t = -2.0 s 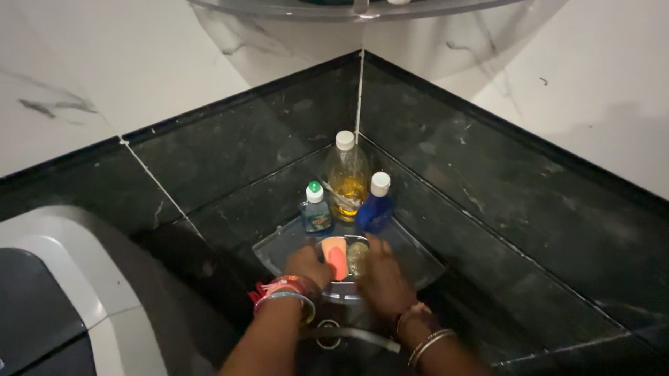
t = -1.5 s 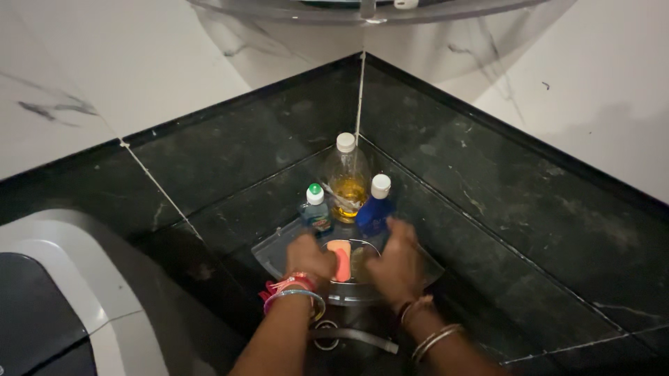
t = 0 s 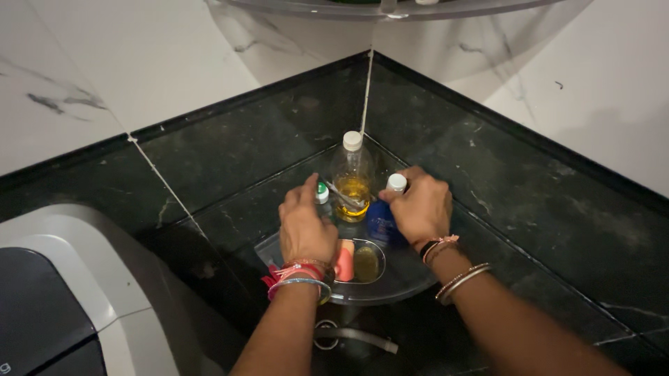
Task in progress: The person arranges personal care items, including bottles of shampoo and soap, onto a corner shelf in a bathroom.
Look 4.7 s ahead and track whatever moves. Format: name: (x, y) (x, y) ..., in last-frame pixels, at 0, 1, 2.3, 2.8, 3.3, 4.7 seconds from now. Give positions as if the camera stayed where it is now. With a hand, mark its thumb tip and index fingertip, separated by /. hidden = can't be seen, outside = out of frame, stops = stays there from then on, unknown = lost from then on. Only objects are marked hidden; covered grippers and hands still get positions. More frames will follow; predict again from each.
soap dish with orange and green soaps: (356, 262) (356, 262) (356, 262) (356, 262) (361, 262) (379, 246)
small clear bottle with green cap: (323, 206) hidden (315, 225) (311, 223) (298, 231) (298, 231)
blue bottle with white cap: (384, 215) (316, 210) (314, 203) (315, 214) stops
left hand: (322, 222)/(314, 175) (294, 201)/(296, 197) (308, 220)/(307, 211) (306, 215)/(306, 197) (357, 240)/(348, 225) (379, 260)/(360, 236)
right hand: (382, 192)/(399, 180) (315, 187)/(328, 179) (315, 198)/(304, 164) (321, 193)/(327, 164) (365, 250)/(377, 223) (392, 251)/(411, 225)

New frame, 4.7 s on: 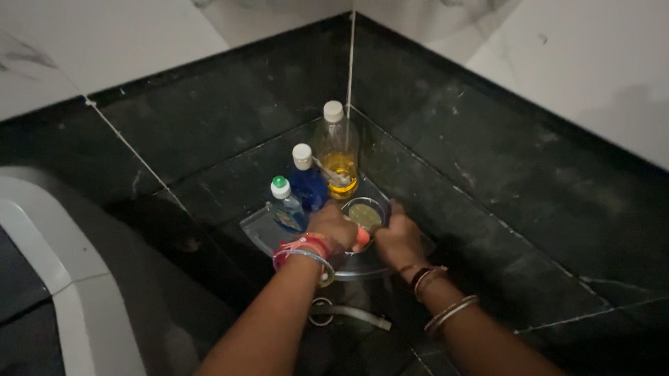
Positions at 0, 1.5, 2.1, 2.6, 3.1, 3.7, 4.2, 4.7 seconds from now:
soap dish with orange and green soaps: (361, 223) (345, 236) stops

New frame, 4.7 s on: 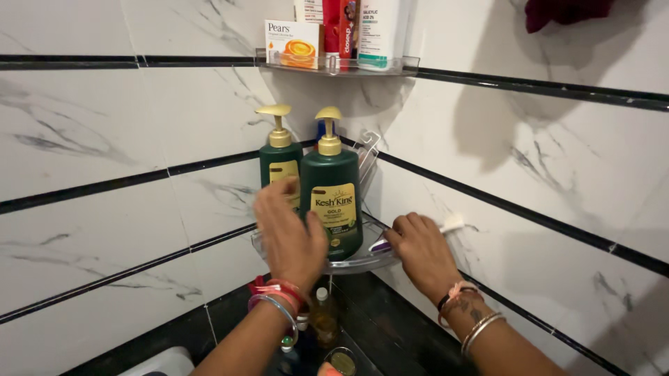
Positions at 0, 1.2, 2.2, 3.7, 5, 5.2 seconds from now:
purple and white toothbrush: (416, 235) (399, 182) (383, 180) hidden hidden hidden
left hand: (311, 215)/(295, 182) (372, 206)/(384, 173) (362, 198)/(365, 169) (356, 199)/(377, 155) (326, 78)/outside (328, 75)/outside
right hand: (401, 245)/(389, 237) (391, 213)/(383, 202) (366, 193)/(367, 182) (389, 164)/(383, 163) (349, 70)/(373, 6) (346, 69)/(379, 13)

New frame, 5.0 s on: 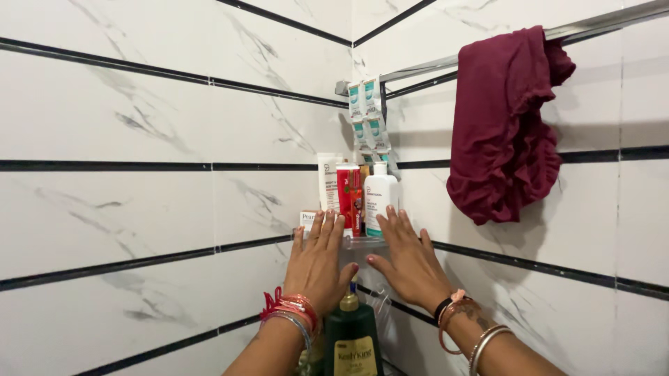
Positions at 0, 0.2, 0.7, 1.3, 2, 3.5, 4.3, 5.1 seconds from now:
strip of shampoo sachets: (369, 123) (369, 123) (369, 123) (369, 123) (369, 123) (375, 114) (382, 130) (382, 130)
left hand: (354, 268)/(338, 217) (355, 263)/(336, 210) (348, 263)/(333, 213) (347, 264)/(332, 213) (351, 258)/(348, 202) (351, 206)/(345, 207) (338, 209)/(338, 208) (328, 217)/(329, 213)
right hand: (370, 259)/(383, 215) (368, 256)/(387, 216) (371, 239)/(392, 216) (366, 244)/(388, 210) (372, 183)/(377, 174) (370, 173)/(366, 151) (347, 215)/(356, 209) (352, 226)/(359, 211)

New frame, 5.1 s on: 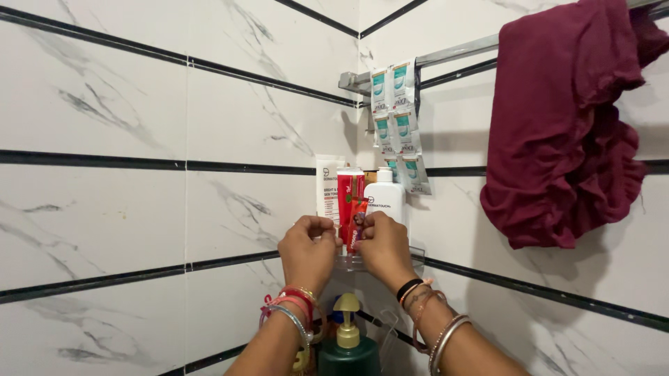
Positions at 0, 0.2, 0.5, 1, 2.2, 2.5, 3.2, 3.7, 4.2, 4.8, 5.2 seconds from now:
green Kesh King pump bottle: (348, 360) (348, 360) (348, 360) (348, 360) outside outside outside outside stops
small red Closeup toothpaste tube: (356, 223) (354, 225) (353, 225) (354, 225) (349, 256) stops
left hand: (329, 232)/(331, 227) (342, 233)/(338, 221) (343, 238)/(337, 225) (342, 237)/(334, 224) (347, 375)/(328, 340) (344, 373)/(334, 337) (336, 331)/(336, 305) (328, 357)/(310, 308) outside/(282, 356) outside unknown
right hand: (356, 243)/(365, 224) (355, 244)/(358, 228) (357, 243)/(357, 228) (359, 240)/(366, 221) outside/(369, 336) outside/(378, 341) (360, 331)/(365, 291) (383, 343)/(404, 291) outside/(481, 337) outside unknown

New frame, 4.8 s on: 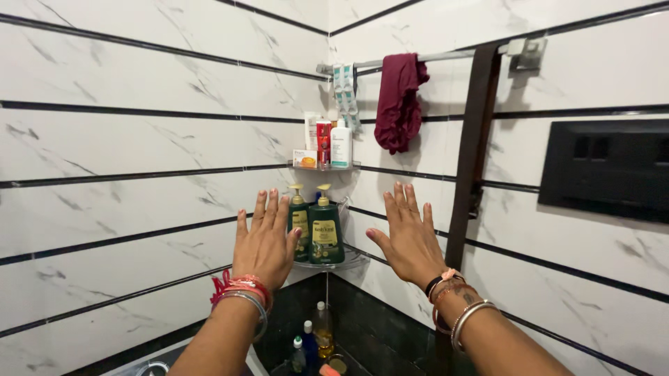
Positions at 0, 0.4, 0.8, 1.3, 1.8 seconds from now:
left hand: (296, 230)/(285, 197) (286, 247)/(268, 208) (294, 300)/(272, 250) (271, 339)/(247, 275) outside/(222, 302)
right hand: (369, 230)/(389, 193) (388, 236)/(408, 192) (418, 284)/(438, 224) (430, 331)/(457, 257) outside/(474, 296)

